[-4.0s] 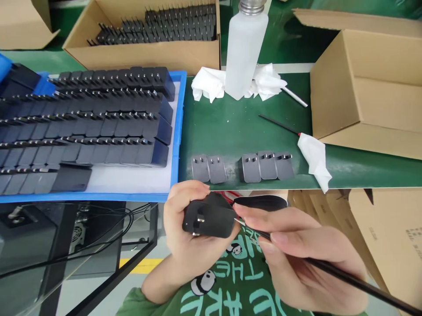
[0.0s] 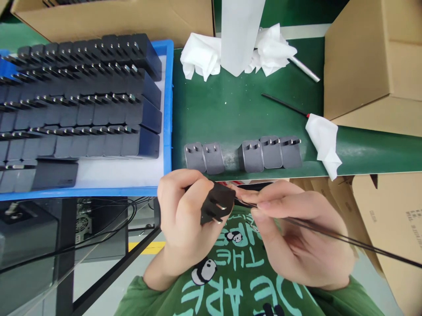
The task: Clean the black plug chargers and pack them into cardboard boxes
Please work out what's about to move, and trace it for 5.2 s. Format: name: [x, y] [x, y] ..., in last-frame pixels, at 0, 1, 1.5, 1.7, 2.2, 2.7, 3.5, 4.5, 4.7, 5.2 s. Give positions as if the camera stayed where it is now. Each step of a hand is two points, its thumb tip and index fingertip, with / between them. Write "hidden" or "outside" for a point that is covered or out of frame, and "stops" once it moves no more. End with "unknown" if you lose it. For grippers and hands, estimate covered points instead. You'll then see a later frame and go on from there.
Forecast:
black plug charger: [216, 204] [214, 208] [225, 210] [226, 212] [226, 213] [224, 215] [225, 213] [225, 210] stops
black tweezers: [315, 229] [350, 215] [304, 216] [305, 215] [299, 217] [298, 217] [296, 213] stops
left hand: [224, 192]/[224, 183] [248, 210]/[219, 183] [234, 231]/[228, 189] [236, 226]/[228, 190] [234, 223]/[231, 194] [226, 225]/[231, 198] [229, 220]/[235, 194] stops
right hand: [257, 215]/[261, 218] [300, 212]/[296, 219] [249, 216]/[260, 218] [248, 220]/[261, 220] [246, 222]/[262, 225] [246, 223]/[262, 227] [242, 217]/[261, 224] [241, 219]/[263, 226] [242, 220]/[262, 228] [239, 224]/[262, 230]

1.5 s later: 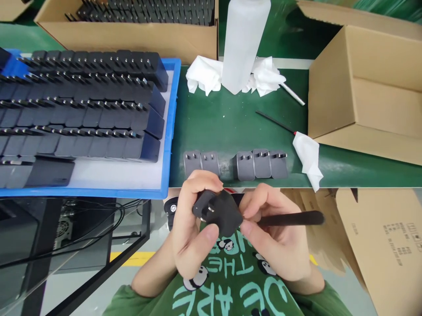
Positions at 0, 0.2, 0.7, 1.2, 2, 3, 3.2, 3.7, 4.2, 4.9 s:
left hand: [226, 230]/[222, 193] [228, 226]/[222, 194] [225, 225]/[225, 198] [219, 226]/[224, 201] [222, 222]/[228, 198] [223, 221]/[228, 197] [222, 221]/[228, 195] [223, 222]/[226, 196] [223, 219]/[228, 194] [223, 217]/[228, 193]
right hand: [239, 219]/[249, 221] [239, 222]/[250, 223] [236, 225]/[250, 227] [236, 225]/[250, 229] [233, 220]/[249, 227] [232, 222]/[251, 229] [233, 223]/[250, 231] [231, 226]/[250, 233] [231, 225]/[250, 230] [233, 215]/[252, 226]

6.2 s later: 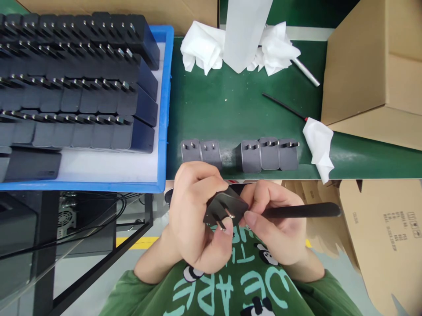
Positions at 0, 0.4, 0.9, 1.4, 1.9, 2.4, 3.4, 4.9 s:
black plug charger: [226, 207] [213, 206] [207, 205] [207, 209] [210, 212] stops
black tweezers: [294, 212] [346, 230] [335, 276] [334, 282] [334, 279] [331, 280] [323, 273] [326, 267]
left hand: [227, 214]/[238, 189] [224, 215]/[221, 185] [221, 214]/[212, 184] [221, 216]/[210, 190] [223, 215]/[216, 194] [224, 219]/[217, 194] [226, 219]/[217, 194] [222, 242]/[205, 191]
right hand: [239, 212]/[259, 225] outside/[294, 215] [257, 242]/[279, 261] [262, 240]/[277, 262] [264, 240]/[277, 261] [263, 240]/[278, 265] [260, 239]/[276, 260] [258, 237]/[273, 255]

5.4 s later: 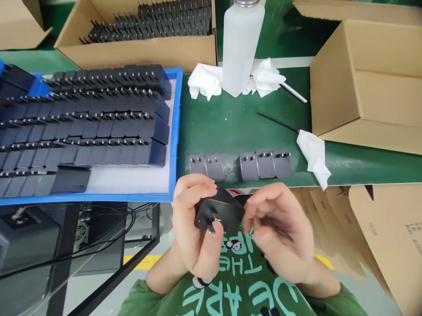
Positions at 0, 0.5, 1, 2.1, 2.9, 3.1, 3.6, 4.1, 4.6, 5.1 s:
black plug charger: [220, 212] [218, 211] [213, 226] [216, 223] [216, 220] [216, 219] [214, 220] [212, 226] [212, 227] [215, 229]
black tweezers: [274, 227] [270, 225] [276, 249] [271, 234] [264, 229] [262, 227] [264, 230] [265, 230] [265, 248] [267, 272]
left hand: [224, 222]/[217, 190] [219, 217]/[218, 191] [217, 224]/[224, 205] [222, 218]/[227, 208] [222, 217]/[228, 207] [221, 214]/[226, 205] [220, 218]/[225, 207] [219, 221]/[223, 209] [218, 221]/[225, 208] [218, 255]/[230, 212]
right hand: [252, 222]/[253, 208] [239, 219]/[249, 203] [236, 241]/[227, 224] [230, 244]/[242, 237] [228, 245]/[242, 232] [228, 246]/[242, 233] [227, 247]/[241, 233] [234, 236]/[245, 234] [227, 249]/[221, 203] [222, 252]/[213, 203]

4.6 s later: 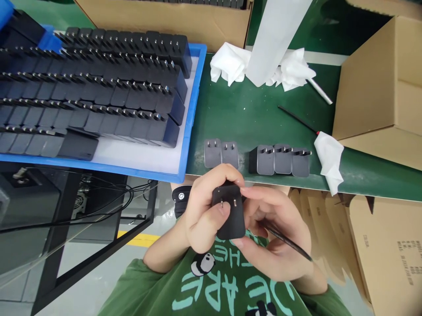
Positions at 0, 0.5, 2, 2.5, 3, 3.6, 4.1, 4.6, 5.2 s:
black plug charger: [229, 212] [233, 214] [236, 204] [230, 198] [229, 200] [227, 199] [226, 197] [232, 195] [233, 219]
black tweezers: [285, 239] [289, 262] [371, 229] [341, 252] [314, 273] [314, 265] [312, 265] [375, 244] [341, 258]
left hand: [239, 206]/[245, 194] [230, 240]/[251, 198] [246, 220]/[242, 182] [244, 214]/[236, 175] [242, 213]/[233, 179] [241, 211]/[232, 178] [240, 210]/[232, 175] [239, 212]/[237, 176] [249, 255]/[253, 199]
right hand: [237, 236]/[243, 188] [233, 238]/[238, 187] outside/[341, 213] unknown

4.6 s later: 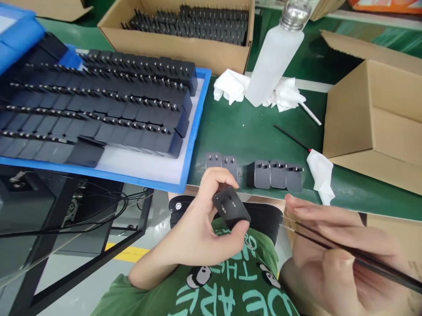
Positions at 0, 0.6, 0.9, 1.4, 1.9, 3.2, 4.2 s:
black plug charger: [231, 207] [232, 230] [237, 234] [242, 235] [247, 234] [246, 160] [246, 160]
black tweezers: [353, 255] [325, 267] [285, 233] [307, 271] [273, 279] [323, 249] [299, 263]
black plug charger: [229, 167] [229, 167] [229, 167] [229, 167] [229, 167] [231, 191] [229, 194]
left hand: [237, 224]/[236, 189] [246, 267]/[250, 212] [249, 261]/[260, 202] [248, 262]/[257, 196] [243, 243]/[251, 191] [237, 204]/[234, 168] [235, 203]/[229, 178]
right hand: [336, 245]/[331, 230] [277, 224]/[267, 199] [242, 208]/[241, 199] [260, 236]/[254, 227] [248, 261]/[259, 255] [291, 236]/[296, 226] [271, 248]/[267, 222]

